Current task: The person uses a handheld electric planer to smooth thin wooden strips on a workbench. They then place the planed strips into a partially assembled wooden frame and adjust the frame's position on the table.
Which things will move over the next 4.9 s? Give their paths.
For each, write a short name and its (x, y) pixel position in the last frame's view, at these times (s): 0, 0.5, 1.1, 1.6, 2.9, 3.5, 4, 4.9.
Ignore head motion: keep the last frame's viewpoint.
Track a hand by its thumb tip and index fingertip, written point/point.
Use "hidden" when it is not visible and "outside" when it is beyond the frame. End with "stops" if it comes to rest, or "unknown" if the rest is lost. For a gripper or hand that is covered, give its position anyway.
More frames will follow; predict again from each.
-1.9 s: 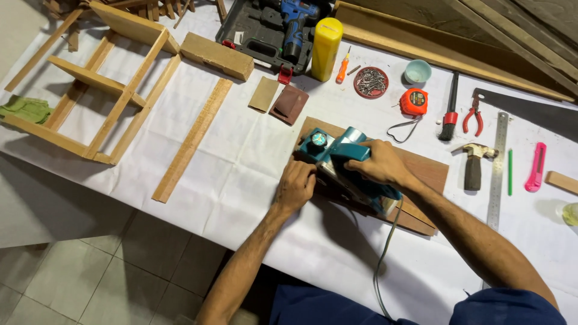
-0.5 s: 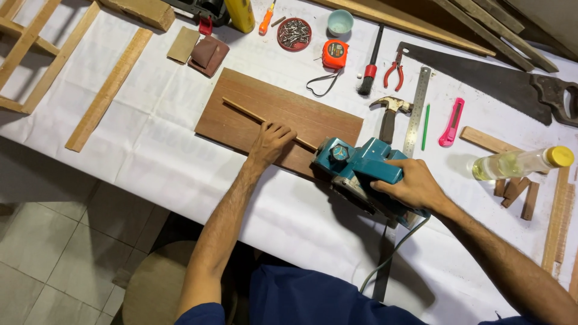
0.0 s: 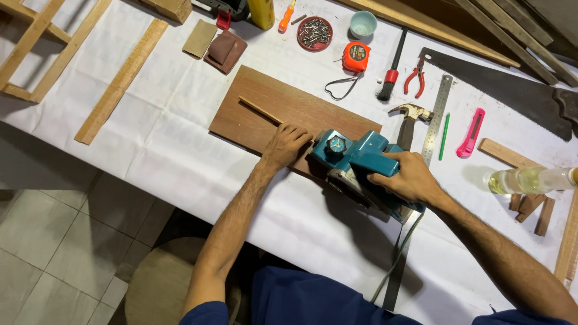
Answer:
teal electric planer: (361, 173) (357, 170) (332, 153) (305, 139) (346, 148) (377, 181) (409, 224) (463, 252)
thin light wooden strip: (298, 133) (297, 136) (281, 123) (252, 110) (289, 127) (315, 120) (291, 118) (291, 118)
left hand: (304, 140)/(310, 136) (270, 119)/(241, 96) (242, 105)/(235, 90) (235, 102)/(233, 86) (237, 128)/(236, 123) (267, 141)/(265, 130) (355, 192)/(363, 172) (455, 253)/(468, 214)
right hand: (373, 179)/(374, 161) (366, 174)/(370, 156) (334, 154)/(339, 139) (302, 135)/(310, 124) (342, 143)/(352, 141) (381, 176)/(386, 182) (424, 225)/(427, 232) (487, 255)/(486, 260)

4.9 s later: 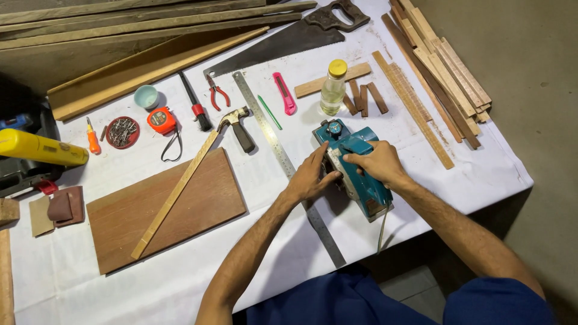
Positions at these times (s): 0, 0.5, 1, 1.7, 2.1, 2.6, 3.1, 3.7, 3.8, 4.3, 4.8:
teal electric planer: (354, 167) (336, 160) (345, 155) stops
thin light wooden strip: (175, 194) (175, 194) (175, 194) (161, 179) (177, 184) (165, 193) (69, 244) outside outside outside outside
left hand: (340, 176)/(326, 143) (307, 175)/(300, 143) (223, 191)/(219, 166) (165, 204)/(160, 188) (162, 212)/(151, 201) (161, 217)/(150, 210) (88, 280)/(75, 279) (21, 319)/(8, 319) (15, 322)/(3, 323) (26, 314)/outside (39, 302)/(8, 304)
right hand: (347, 160)/(354, 163) (312, 156)/(320, 127) (239, 170)/(237, 144) (190, 203)/(183, 179) (184, 194)/(173, 177) (173, 191)/(165, 186) (88, 244)/(77, 238) (10, 294)/(9, 281) (11, 295)/(5, 285) (20, 290)/(8, 279) (7, 295)/(2, 277)

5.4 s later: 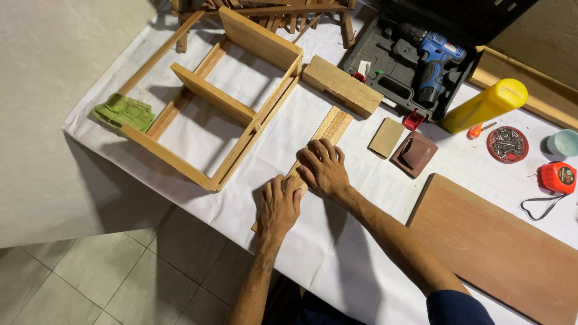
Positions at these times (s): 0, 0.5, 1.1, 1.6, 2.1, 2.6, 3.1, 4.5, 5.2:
thin light wooden strip: (296, 167) (302, 165) (302, 188) stops
left hand: (300, 192)/(292, 178) (299, 186)/(294, 173) (387, 218)/(386, 200) (488, 267)/(493, 247) outside outside outside outside outside
right hand: (301, 168)/(303, 151) (305, 169)/(308, 146) (417, 213)/(419, 184) (516, 267)/(524, 239) outside outside outside outside outside

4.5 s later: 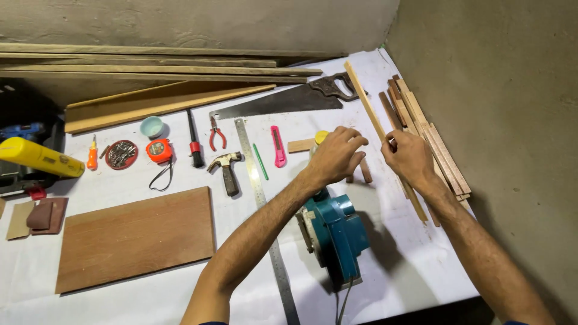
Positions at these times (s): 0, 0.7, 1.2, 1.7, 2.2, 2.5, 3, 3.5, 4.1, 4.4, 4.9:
teal electric planer: (332, 235) (332, 235) (332, 235) (332, 235) (332, 235) (332, 235) (332, 235) (315, 228) (258, 221) (237, 222) (225, 216)
thin light wooden strip: (386, 142) (159, 176) (127, 229) (128, 229) (119, 230) (110, 235) (110, 235) (110, 235) (110, 235) (116, 232) (117, 231)
left hand: (363, 155)/(364, 143) (160, 180)/(154, 171) (118, 234)/(115, 229) (123, 235)/(119, 227) (128, 232)/(125, 221) (174, 222)/(175, 209) (280, 225)/(283, 203) (286, 232)/(288, 206) (180, 220)/(178, 212) (138, 229)/(135, 225) (141, 232)/(142, 228)
right hand: (384, 141)/(389, 140) (177, 182)/(179, 176) (128, 235)/(128, 226) (126, 236)/(127, 226) (142, 229)/(138, 220) (189, 222)/(183, 207) (300, 218)/(311, 194) (304, 222)/(309, 228) (241, 228)/(249, 221) (220, 229)/(222, 214) (209, 217)/(213, 206)

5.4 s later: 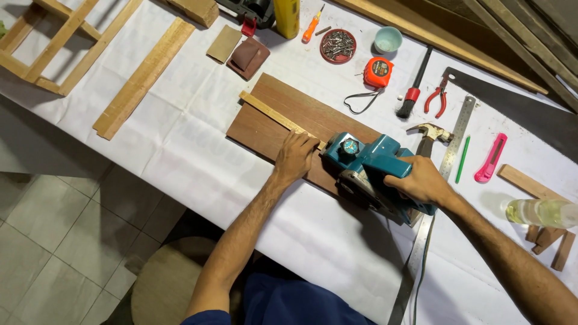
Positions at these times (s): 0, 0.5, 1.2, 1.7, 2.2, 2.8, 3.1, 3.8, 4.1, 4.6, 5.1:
teal electric planer: (375, 176) (358, 167) (314, 145) (284, 126) (278, 124) (269, 115) (271, 122) (396, 200) (413, 215) (393, 200) (368, 183)
thin light wooden strip: (298, 131) (302, 135) (268, 118) (329, 161) (327, 160) (323, 151) (326, 157) (287, 138) (295, 138) (301, 140) (301, 140)
left hand: (312, 149)/(317, 141) (271, 117)/(265, 105) (243, 104)/(237, 93) (233, 96)/(234, 86) (231, 92)/(237, 89) (231, 90)/(230, 83) (231, 96)/(231, 89) (315, 156)/(313, 145) (323, 158)/(320, 152) (322, 156)/(322, 153) (313, 147)/(319, 138)
right hand: (388, 180)/(391, 176) (369, 168)/(372, 166) (318, 142)/(325, 143) (282, 122)/(293, 123) (275, 118)/(284, 118) (261, 106)/(271, 108) (263, 115)/(269, 110) (403, 207)/(410, 204) (424, 224)/(425, 213) (405, 207)/(405, 201) (376, 185)/(375, 172)

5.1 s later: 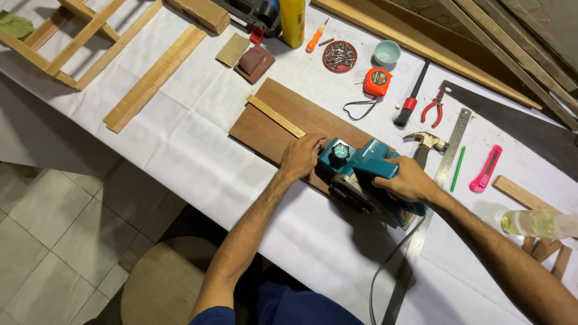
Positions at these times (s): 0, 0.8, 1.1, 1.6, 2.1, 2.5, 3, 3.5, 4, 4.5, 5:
teal electric planer: (368, 181) (333, 158) (309, 142) (281, 124) (271, 115) (272, 120) (361, 181) (437, 228) (417, 219) (394, 197) (387, 191)
thin light wooden strip: (305, 137) (290, 131) (269, 118) (328, 160) (321, 155) (320, 157) (305, 145) (310, 147) (311, 145) (307, 141) (314, 147)
left hand: (317, 145)/(323, 137) (249, 111)/(250, 98) (244, 103)/(248, 95) (235, 92)/(242, 86) (228, 94)/(233, 87) (234, 105)/(231, 98) (303, 151)/(305, 140) (332, 164)/(335, 162) (332, 160)/(334, 158) (330, 158)/(334, 155) (294, 131)/(270, 108)
right hand: (377, 182)/(376, 170) (341, 159)/(344, 157) (314, 142)/(320, 143) (284, 120)/(292, 120) (267, 109)/(276, 111) (267, 114)/(275, 117) (361, 176)/(369, 181) (444, 232)/(449, 233) (428, 225)/(432, 217) (405, 198)/(406, 195) (400, 195)/(405, 196)

